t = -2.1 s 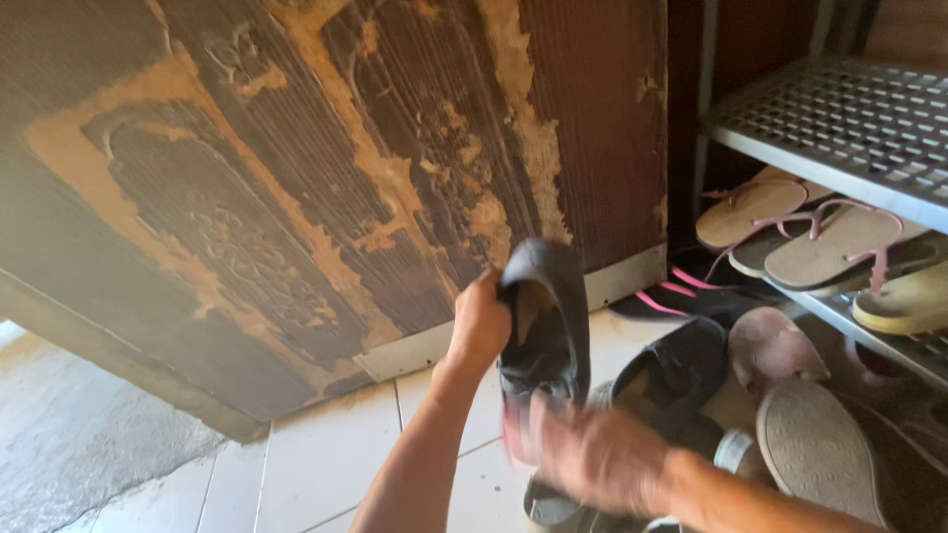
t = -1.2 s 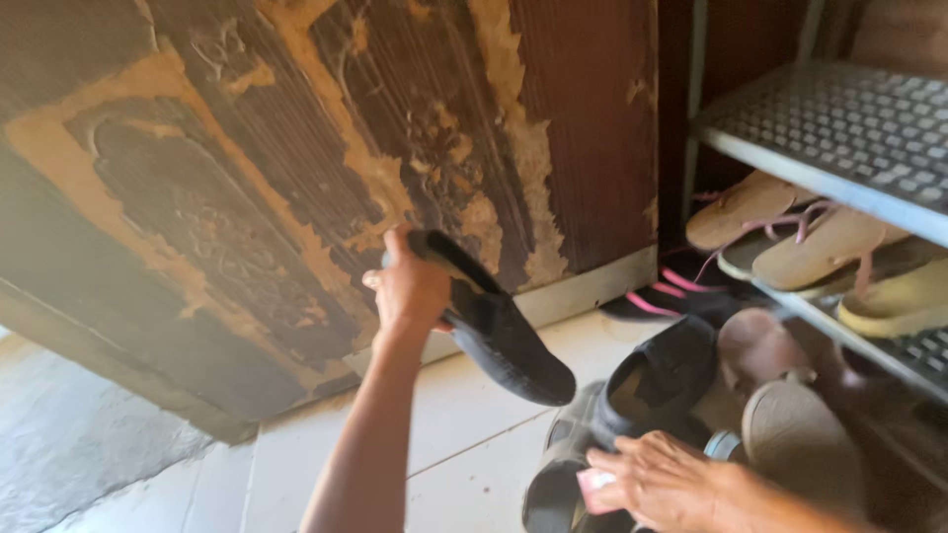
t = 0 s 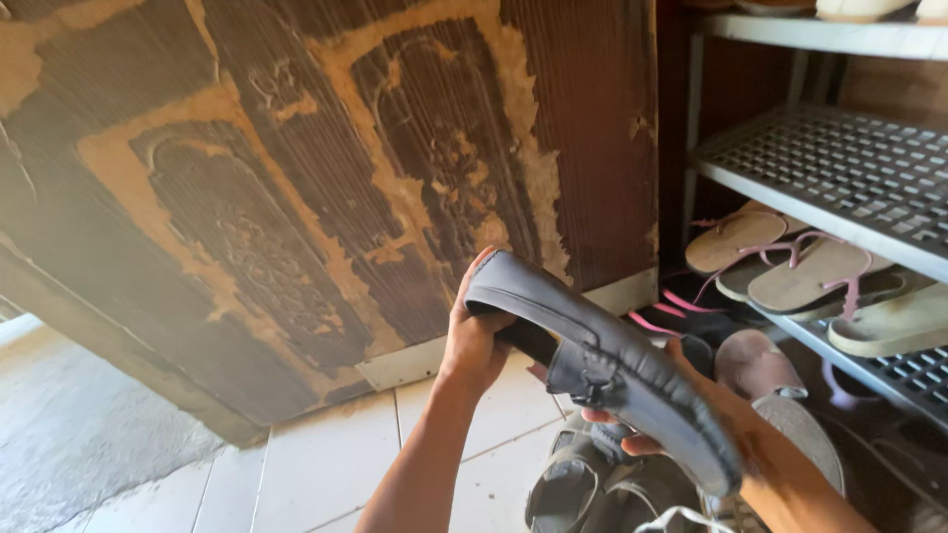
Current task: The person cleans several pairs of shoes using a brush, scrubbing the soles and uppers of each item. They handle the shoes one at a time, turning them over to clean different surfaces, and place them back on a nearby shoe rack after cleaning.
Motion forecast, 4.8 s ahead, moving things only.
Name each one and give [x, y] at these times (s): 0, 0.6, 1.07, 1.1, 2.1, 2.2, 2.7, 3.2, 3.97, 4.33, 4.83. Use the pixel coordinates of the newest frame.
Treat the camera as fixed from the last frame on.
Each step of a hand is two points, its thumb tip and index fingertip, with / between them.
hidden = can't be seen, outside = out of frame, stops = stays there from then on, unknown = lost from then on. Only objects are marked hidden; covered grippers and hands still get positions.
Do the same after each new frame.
black loafer: [604, 363] [594, 354] [689, 198] [691, 183] [648, 331] [669, 319] [826, 160] [766, 143] [763, 132] [776, 125] [776, 125]
black loafer: [663, 397] [663, 397] [663, 397] [663, 397] [663, 397] [663, 397] [663, 397] [663, 397] [663, 397] [663, 397] [668, 369]
red shoe brush with black bristles: [630, 429] [603, 421] [771, 163] [777, 158] hidden hidden outside [925, 202] [946, 196] [928, 184] [720, 266]
left hand: [516, 313]/[493, 252] [510, 306]/[496, 246] [401, 297]/[441, 280] [389, 304]/[438, 284] [509, 282]/[531, 254] [519, 267]/[540, 249] [672, 171]/[663, 184] [738, 146]/[715, 149] [714, 109]/[716, 147] [682, 220]/[667, 232] [633, 380]/[605, 381]
right hand: [680, 335]/[612, 351] [656, 333]/[614, 333] [689, 239]/[676, 205] [686, 229]/[686, 183] [712, 299]/[666, 300] [743, 276]/[705, 275] [878, 251]/[929, 206] [862, 262]/[908, 231] [873, 261]/[914, 206] [882, 263]/[919, 221] [734, 314]/[717, 283]

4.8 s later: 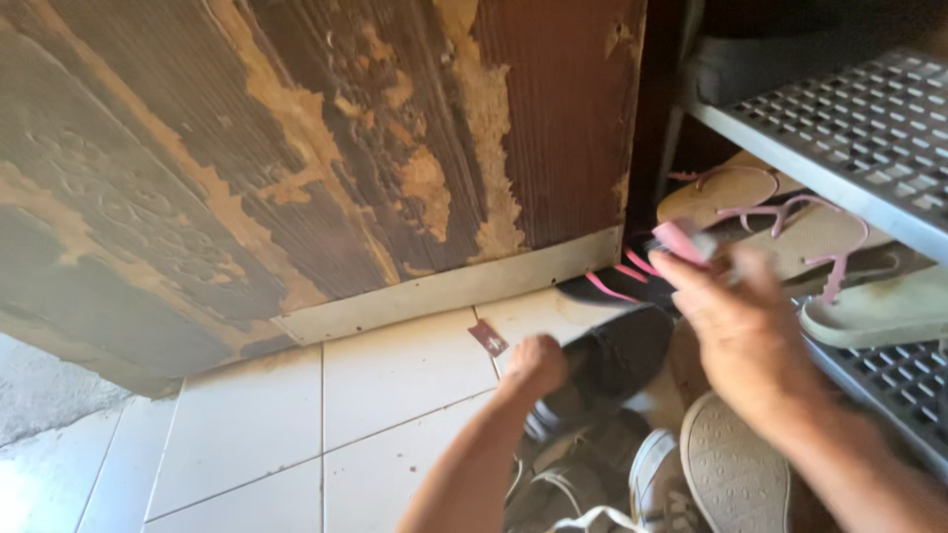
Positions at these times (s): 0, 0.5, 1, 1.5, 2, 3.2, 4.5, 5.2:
black loafer: [600, 370] [468, 359] [425, 364] [411, 364] [427, 361] [331, 356] [344, 326] [353, 274]
red shoe brush with black bristles: [681, 247] [437, 411] [489, 349] [645, 314] [525, 324] [444, 425] [393, 494] [494, 279]
left hand: [577, 358]/[548, 356] [455, 316]/[466, 303] [437, 305]/[456, 289] [434, 292]/[438, 285] [441, 291]/[455, 278] [386, 281]/[398, 268] [382, 301]/[384, 309] [400, 290]/[410, 287]
right hand: [689, 307]/[674, 269] [479, 400]/[459, 382] [498, 397]/[500, 356] [570, 357]/[600, 319] [518, 380]/[529, 346] [469, 422]/[457, 382] [457, 414]/[438, 360] [464, 397]/[453, 342]

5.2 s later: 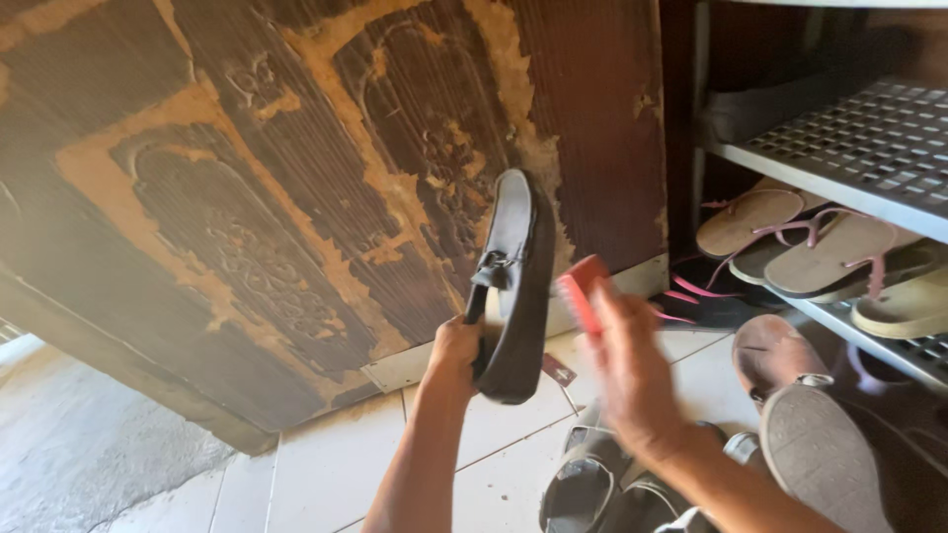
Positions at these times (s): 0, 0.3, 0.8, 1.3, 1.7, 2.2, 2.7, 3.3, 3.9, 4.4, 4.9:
black loafer: [512, 284] [521, 275] [558, 294] [554, 287] [589, 346] [586, 357] [548, 316] [544, 318] [609, 430] [626, 439] [629, 431]
red shoe brush with black bristles: [584, 293] [537, 434] [604, 362] [555, 374] [644, 269] [629, 259] [601, 511] [575, 377] [646, 353] [627, 431] [654, 432]
left hand: [483, 321]/[490, 318] [493, 303]/[494, 289] [533, 295]/[565, 305] [522, 295]/[552, 294] [598, 321]/[580, 354] [597, 343]/[603, 311] [516, 236]/[553, 240] [528, 257]/[539, 248] [583, 450]/[601, 441] [577, 346]/[544, 342] [600, 389]/[591, 380]
right hand: [569, 395]/[556, 347] [561, 492]/[537, 454] [622, 409]/[620, 358] [593, 376]/[582, 308] [648, 307]/[657, 249] [636, 297]/[638, 242] [602, 492]/[563, 461] [601, 431]/[587, 392] [654, 353]/[656, 339] [636, 437]/[627, 422] [655, 440]/[651, 419]

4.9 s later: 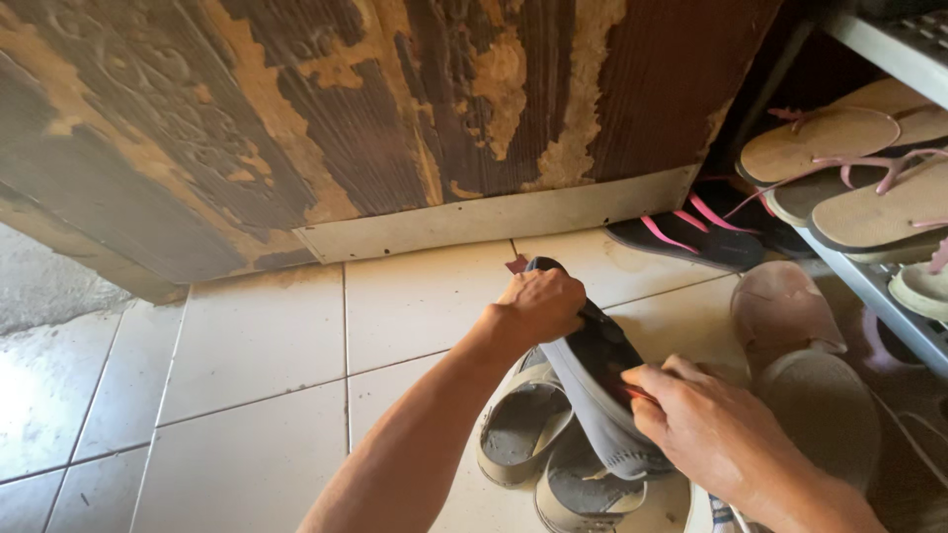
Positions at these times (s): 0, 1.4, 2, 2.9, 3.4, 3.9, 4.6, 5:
black loafer: [600, 378] [611, 377] [621, 314] [532, 279] [533, 281] [538, 289] [521, 262] [538, 253]
red shoe brush with black bristles: [637, 391] [624, 361] [636, 357] [607, 269] [565, 245] [564, 259] [627, 319] [629, 336]
left hand: [579, 324]/[570, 311] [554, 251]/[546, 254] [600, 180]/[590, 159] [495, 223]/[489, 156] [509, 214]/[518, 164] [542, 211]/[561, 173] [482, 207]/[502, 162] [496, 210]/[519, 173]
right hand: [637, 402]/[636, 375] [620, 377]/[616, 349] [650, 397]/[658, 343] [600, 281]/[612, 251] [569, 288]/[584, 254] [565, 276]/[573, 246] [633, 336]/[635, 321] [632, 299]/[624, 294]

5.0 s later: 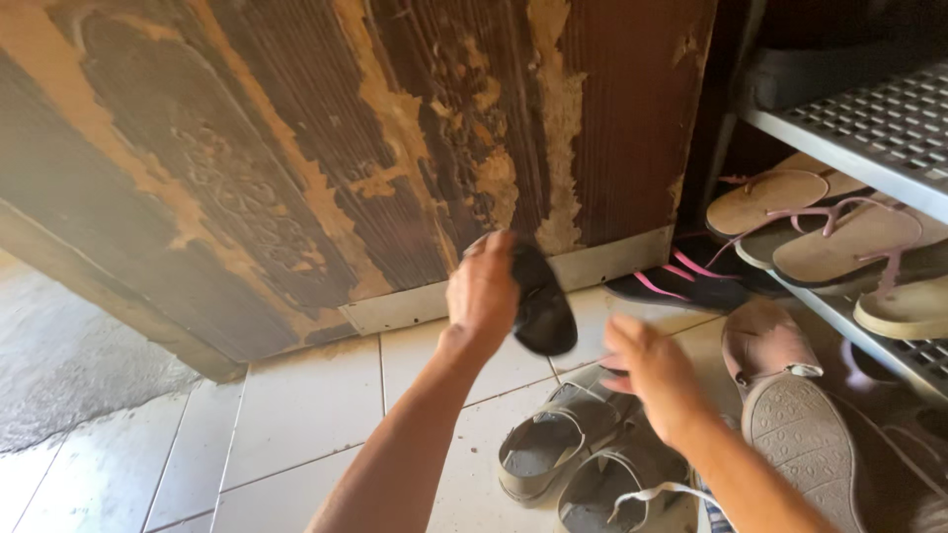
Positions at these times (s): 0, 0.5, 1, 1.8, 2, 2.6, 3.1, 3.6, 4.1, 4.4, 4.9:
black loafer: [536, 296] [630, 282] [527, 308] [529, 346] [581, 277] [811, 162] [863, 159] [839, 157] [850, 146] [842, 142] [842, 117]
red shoe brush with black bristles: [618, 355] [694, 368] stops
left hand: [500, 267]/[514, 238] [506, 251]/[504, 207] [376, 276]/[448, 247] [380, 249]/[446, 226] [442, 233]/[482, 234] [727, 174]/[732, 174] [852, 105]/[840, 145] [840, 79]/[789, 138] [850, 162]/[849, 112] [830, 158]/[829, 115] [861, 103]/[874, 43]
right hand: [617, 326]/[613, 324] [677, 264]/[658, 261] [602, 295]/[577, 267] [604, 321]/[582, 313] [674, 292]/[640, 289] outside [904, 217]/outside [889, 240]/[944, 170] [894, 241]/outside [895, 240]/outside [915, 230]/outside

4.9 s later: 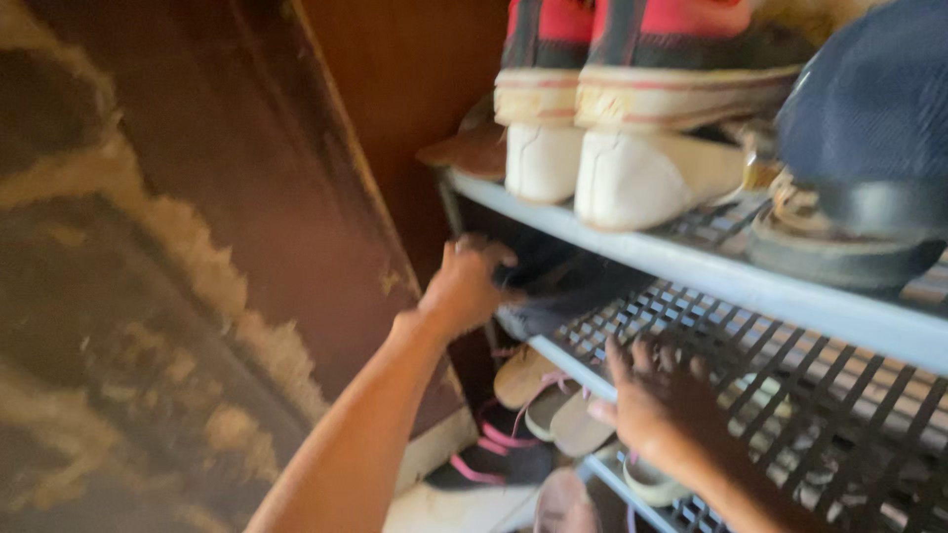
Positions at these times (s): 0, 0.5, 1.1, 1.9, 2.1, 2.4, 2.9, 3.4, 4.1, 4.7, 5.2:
left hand: [520, 306]/[513, 258] [467, 414]/[454, 388] outside outside outside outside outside outside outside outside outside
right hand: [595, 405]/[613, 336] [574, 448]/[565, 373] outside outside/[448, 529] [443, 528]/[441, 532] outside/[423, 527] outside outside outside outside outside

